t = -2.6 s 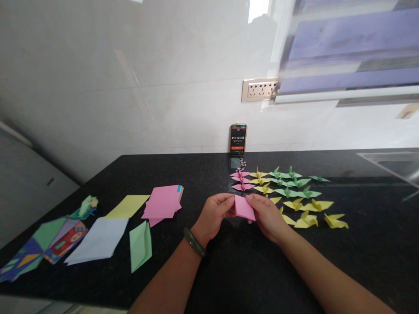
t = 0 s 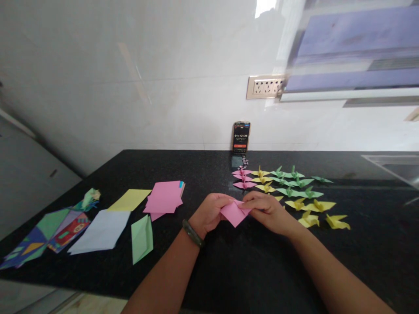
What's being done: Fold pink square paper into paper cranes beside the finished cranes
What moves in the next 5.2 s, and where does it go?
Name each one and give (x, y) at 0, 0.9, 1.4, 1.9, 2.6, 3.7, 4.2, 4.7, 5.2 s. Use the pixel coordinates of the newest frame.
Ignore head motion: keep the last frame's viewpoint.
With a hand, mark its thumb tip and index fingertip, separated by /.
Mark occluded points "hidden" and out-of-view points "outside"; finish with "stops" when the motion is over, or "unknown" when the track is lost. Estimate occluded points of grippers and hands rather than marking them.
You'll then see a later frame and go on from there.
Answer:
pink origami paper: (235, 212) (235, 209) (235, 211) (237, 212) (238, 215) (241, 210) (235, 201) (237, 199) (239, 200)
left hand: (236, 201)/(239, 204) (236, 195)/(235, 205) (239, 196)/(235, 205) (241, 201)/(238, 204) (242, 203)/(240, 208) (238, 198)/(236, 204) (233, 194)/(229, 201) (234, 193)/(231, 199) (234, 192)/(237, 202)
right hand: (248, 208)/(237, 210) (242, 200)/(247, 206) (242, 202)/(247, 208) (243, 203)/(246, 208) (244, 199)/(246, 205) (243, 196)/(248, 206) unknown

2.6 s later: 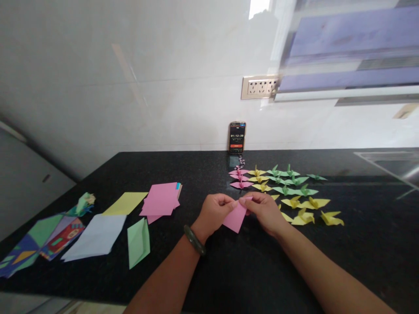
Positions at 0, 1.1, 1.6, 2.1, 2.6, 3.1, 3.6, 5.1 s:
pink origami paper: (235, 215) (238, 210) (232, 201) (233, 199) (235, 200) (241, 205) (235, 210) (231, 211)
left hand: (238, 203)/(237, 208) (235, 199)/(233, 205) (229, 194)/(225, 201) (230, 194)/(228, 199) (231, 192)/(234, 202) (241, 205)/(239, 204) (236, 200)/(238, 203) (234, 200)/(233, 202)

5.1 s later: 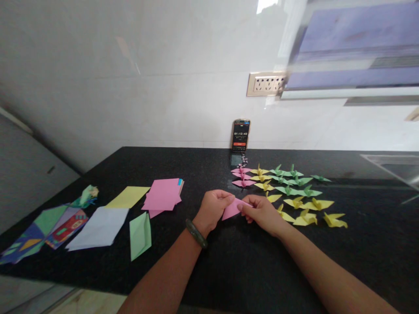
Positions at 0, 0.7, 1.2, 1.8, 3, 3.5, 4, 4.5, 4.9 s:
pink origami paper: (232, 208) (233, 208) (237, 204) (243, 210) (238, 205) (239, 210) (231, 201) (230, 198) (238, 202)
left hand: (236, 198)/(235, 200) (236, 198)/(235, 199) (240, 198)/(238, 201) (243, 202)/(239, 212) (240, 198)/(238, 206) (238, 200)/(238, 203) (227, 190)/(228, 195) (226, 188)/(225, 194) (235, 193)/(235, 196)
right hand: (238, 205)/(244, 212) (237, 208)/(245, 213) (239, 205)/(247, 210) (243, 201)/(243, 205) (245, 199)/(246, 204) (241, 201)/(243, 209) (244, 201)/(246, 207) (249, 192)/(252, 202) (237, 201)/(241, 207)

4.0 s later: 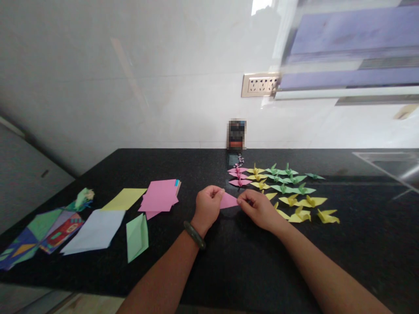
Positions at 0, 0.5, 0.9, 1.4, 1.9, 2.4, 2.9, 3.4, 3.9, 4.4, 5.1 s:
pink origami paper: (227, 201) (226, 198) (234, 201) (241, 194) (240, 194) (241, 194) (237, 199) (233, 209) (227, 196) (231, 200) (238, 202)
left hand: (223, 190)/(224, 195) (221, 188)/(221, 194) (231, 193)/(231, 195) (234, 196)/(234, 206) (234, 195)/(234, 205) (235, 196)/(236, 206) (235, 195)/(235, 194) (234, 196)/(233, 204) (222, 185)/(226, 192) (228, 189)/(230, 199) (231, 190)/(234, 201)
right hand: (240, 201)/(241, 206) (244, 191)/(247, 200) (232, 200)/(237, 206) (240, 194)/(243, 203) (242, 195)/(244, 202) (243, 194)/(246, 203) (237, 199)/(242, 207) (235, 200)/(237, 208) (241, 193)/(240, 200) (236, 198)/(235, 202) (237, 203)/(236, 199)

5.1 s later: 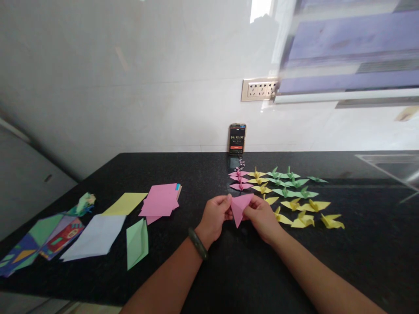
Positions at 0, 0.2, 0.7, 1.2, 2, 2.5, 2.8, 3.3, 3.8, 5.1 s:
pink origami paper: (240, 207) (246, 210) (243, 213) (234, 200) (245, 202) (244, 204) (241, 207) (242, 204) (240, 197) (240, 200)
left hand: (232, 195)/(235, 206) (240, 201)/(244, 209) (238, 199)/(242, 210) (228, 191)/(233, 197) (245, 210)/(244, 219) (245, 209)/(243, 216) (242, 204)/(236, 210) (247, 208)/(242, 218) (243, 205)/(242, 215) (233, 195)/(236, 206)
right hand: (238, 208)/(237, 203) (242, 208)/(244, 206) (247, 210)/(238, 210) (252, 192)/(247, 188) (240, 202)/(242, 200) (247, 196)/(245, 205) (242, 201)/(237, 205) (245, 198)/(243, 207) (241, 202)/(242, 204) (241, 202)/(242, 209)

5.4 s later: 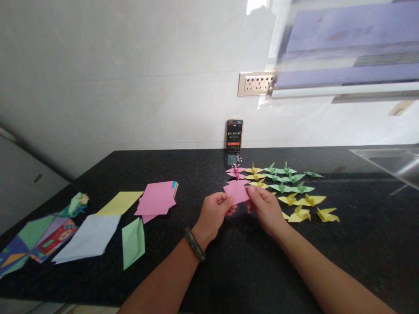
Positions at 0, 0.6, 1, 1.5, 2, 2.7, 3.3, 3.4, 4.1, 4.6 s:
pink origami paper: (236, 192) (238, 204) (233, 197) (233, 196) (235, 199) (235, 204) (236, 204) (235, 205) (236, 206) (233, 208)
left hand: (236, 198)/(233, 205) (244, 209)/(243, 211) (234, 196)/(237, 200) (235, 197)/(236, 197) (232, 194)/(235, 193) (232, 194)/(235, 200) (234, 195)/(235, 199) (232, 194)/(233, 200) (234, 196)/(237, 200) (232, 199)/(234, 201)
right hand: (247, 190)/(244, 197) (243, 195)/(240, 190) (240, 197)/(243, 195) (241, 197)/(245, 199) (242, 196)/(241, 199) (241, 200)/(233, 195) (242, 197)/(236, 196) (241, 197)/(235, 196) (241, 200)/(233, 196) (239, 208)/(229, 206)

